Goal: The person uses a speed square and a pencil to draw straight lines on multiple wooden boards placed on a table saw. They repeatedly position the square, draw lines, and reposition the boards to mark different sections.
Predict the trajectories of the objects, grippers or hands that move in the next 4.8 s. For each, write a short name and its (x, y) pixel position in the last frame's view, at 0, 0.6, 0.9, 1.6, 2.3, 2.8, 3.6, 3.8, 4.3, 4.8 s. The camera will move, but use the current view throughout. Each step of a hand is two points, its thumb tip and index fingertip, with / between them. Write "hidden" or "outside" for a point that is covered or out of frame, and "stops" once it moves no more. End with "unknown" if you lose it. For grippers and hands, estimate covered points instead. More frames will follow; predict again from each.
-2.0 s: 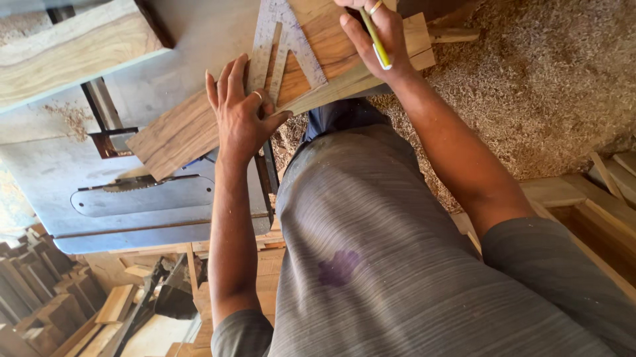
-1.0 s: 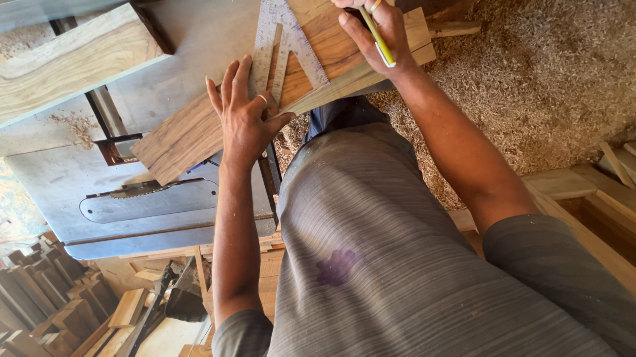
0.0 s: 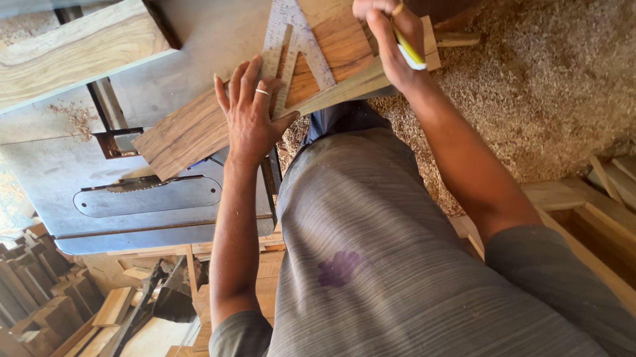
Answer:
metal speed square: (295, 56) (295, 55) (294, 56) (291, 55) (264, 69) (274, 67) (309, 45) stops
yellow pen with white cap: (403, 44) (367, 74) (365, 42) (377, 71) (363, 52) (392, 54) (395, 54) (396, 54) (374, 39) (403, 76)
left hand: (298, 118)/(277, 84) (298, 118)/(278, 75) (297, 118)/(277, 76) (292, 117)/(269, 101) (272, 130)/(245, 119) (281, 126)/(261, 115) (312, 111)/(293, 105) stops
right hand: (364, 13)/(359, 19) (340, 60)/(338, 59) (338, 38)/(338, 41) (354, 58)/(351, 58) (336, 46)/(335, 50) (365, 41)/(362, 46) (371, 41)/(370, 49) (371, 41)/(370, 48) (355, 26)/(352, 27) (372, 63)/(371, 64)

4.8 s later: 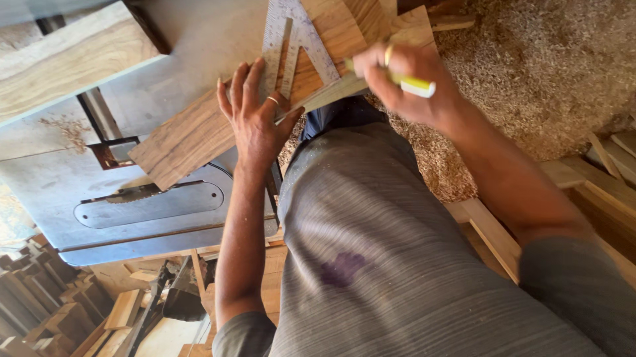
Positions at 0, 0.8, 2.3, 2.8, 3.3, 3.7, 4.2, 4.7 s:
metal speed square: (295, 48) (297, 46) (236, 99) (234, 96) (232, 100) (228, 103) (226, 97) (227, 95)
yellow pen with white cap: (394, 77) (441, 72) (256, 79) (257, 73) (253, 79) (246, 83) (203, 124) (199, 127)
left hand: (301, 111)/(284, 106) (301, 115)/(281, 112) (274, 128)/(300, 116) (275, 130)/(300, 121) (274, 133)/(299, 123) (270, 135)/(296, 120) (266, 132)/(284, 117) (268, 130)/(283, 114)
right hand: (362, 66)/(361, 66) (404, 65)/(405, 61) (256, 95)/(244, 83) (255, 90)/(246, 80) (252, 95)/(243, 87) (242, 97)/(236, 86) (209, 149)/(212, 138) (206, 152)/(213, 140)

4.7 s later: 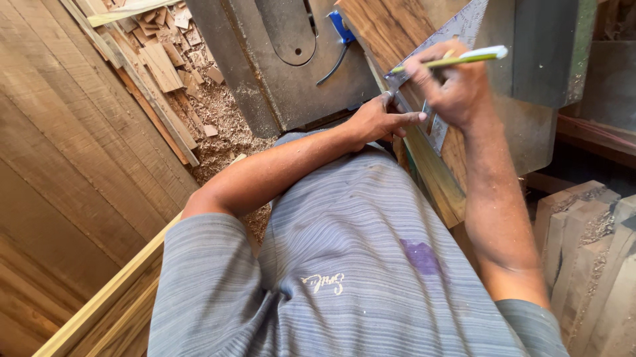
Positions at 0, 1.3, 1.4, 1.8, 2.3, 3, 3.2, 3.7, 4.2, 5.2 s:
metal speed square: (438, 67) (436, 70) (437, 69) (434, 71) (434, 68) (431, 69) (430, 70) (427, 72) (424, 74) (424, 52)
yellow pen with white cap: (447, 61) (471, 78) (472, 78) (490, 87) (443, 59) (454, 45) (440, 51) (409, 83) (421, 67) (462, 78)
left hand: (422, 119)/(405, 115) (419, 118)/(400, 114) (419, 118)/(401, 115) (417, 118)/(400, 114) (416, 118)/(400, 114) (414, 118)/(397, 114) (414, 118)/(398, 113) (412, 116)/(397, 114) (411, 118)/(396, 115) (407, 101)/(382, 104)
right hand: (412, 62)/(417, 65) (459, 61)/(463, 61) (459, 61)/(464, 62) (480, 68)/(471, 57) (409, 58)/(414, 62) (411, 52)/(416, 57) (411, 55)/(416, 59) (393, 69)/(401, 75) (399, 64)/(404, 70) (444, 66)/(454, 65)

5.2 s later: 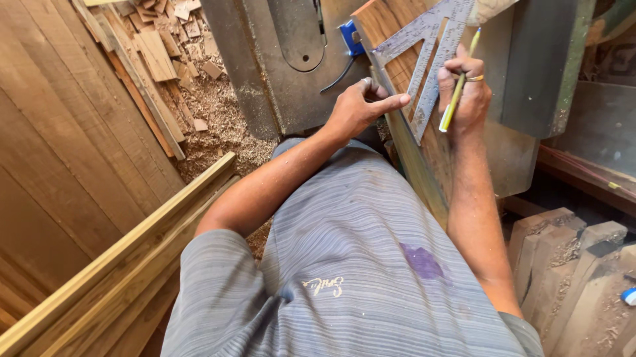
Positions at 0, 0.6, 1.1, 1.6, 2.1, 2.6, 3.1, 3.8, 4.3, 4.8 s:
metal speed square: (424, 54) (424, 50) (419, 51) (414, 52) (409, 58) (409, 60) (417, 71) (416, 70) (371, 23) outside
yellow pen with white cap: (460, 81) (462, 80) (448, 40) (434, 9) (415, 28) (401, 26) (507, 56) (469, 141) (510, 152) (552, 164)
reddish-brown wooden board: (430, 91) (430, 91) (430, 91) (430, 91) (430, 91) (430, 91) (430, 91) (447, 72) hidden hidden
left hand: (406, 101)/(380, 105) (405, 102)/(381, 100) (403, 100)/(383, 96) (398, 98)/(382, 95) (394, 100)/(378, 97) (392, 101)/(376, 98) (403, 117)/(386, 121) (389, 115)/(387, 116) (369, 80)/(363, 80) (397, 37)/(388, 6)
right hand: (443, 68)/(453, 68) (443, 66)/(455, 68) (419, 37)/(417, 36) (406, 18)/(412, 27) (391, 35)/(398, 38) (370, 37)/(374, 37) (494, 35)/(493, 24) (429, 143)/(474, 121) unknown

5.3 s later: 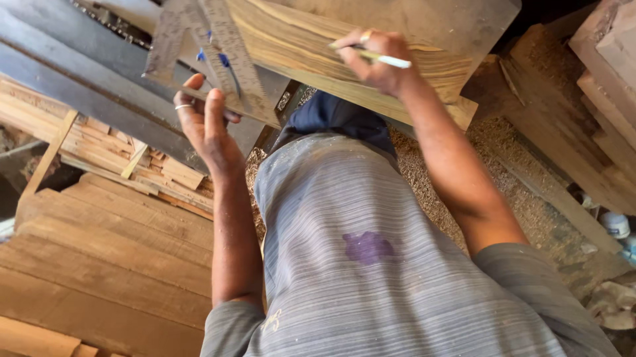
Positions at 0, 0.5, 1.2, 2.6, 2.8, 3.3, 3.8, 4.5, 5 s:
metal speed square: (206, 60) (214, 63) (209, 182) (392, 89) stops
yellow pen with white cap: (372, 56) (427, 69) (346, 82) (457, 141) (449, 139) (446, 138) (446, 140) (426, 133) (432, 135)
left hand: (213, 96)/(200, 82) (212, 94)/(203, 81) (222, 210)/(214, 201) (361, 126)/(371, 88) (362, 129)/(372, 96) (353, 125)/(349, 112) (355, 124)/(349, 111) (361, 124)/(378, 93) (357, 123)/(373, 93)
right hand: (342, 60)/(339, 59) (396, 61)/(393, 61) (325, 86)/(325, 87) (440, 116)/(438, 114) (434, 120)/(434, 119) (432, 121)/(432, 115) (430, 121)/(429, 117) (426, 117)/(422, 112) (430, 121)/(423, 120)

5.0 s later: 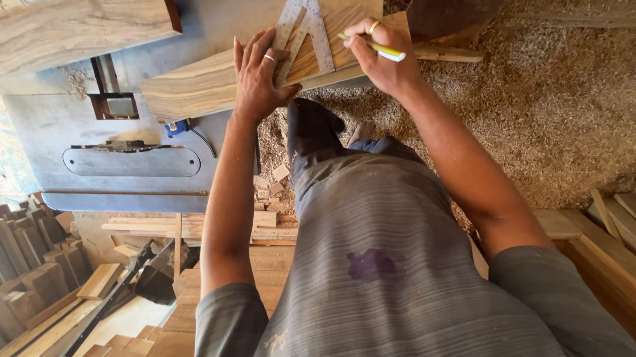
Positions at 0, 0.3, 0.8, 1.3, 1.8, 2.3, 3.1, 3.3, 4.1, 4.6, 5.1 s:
metal speed square: (304, 38) (303, 42) (306, 36) (306, 37) (282, 43) (256, 81) (263, 86) (263, 78) (275, 76) stops
yellow pen with white cap: (372, 46) (372, 51) (368, 44) (354, 31) (397, 80) (346, 59) (299, 77) (297, 75) (285, 77) (230, 97) (235, 98)
left hand: (299, 90)/(284, 56) (298, 88)/(285, 54) (303, 88)/(285, 53) (303, 88)/(285, 53) (282, 68)/(264, 57) (281, 114)/(296, 114) (287, 104)/(304, 110) (291, 100)/(310, 106) (293, 105)/(317, 107) stops
right hand: (354, 34)/(351, 38) (353, 37)/(349, 38) (350, 35)/(348, 37) (336, 24)/(337, 25) (373, 70)/(369, 75) (319, 62)/(317, 52) (281, 78)/(277, 70) (280, 78)/(277, 70) (264, 84)/(261, 74) (230, 124)/(240, 113) (232, 120)/(241, 111)

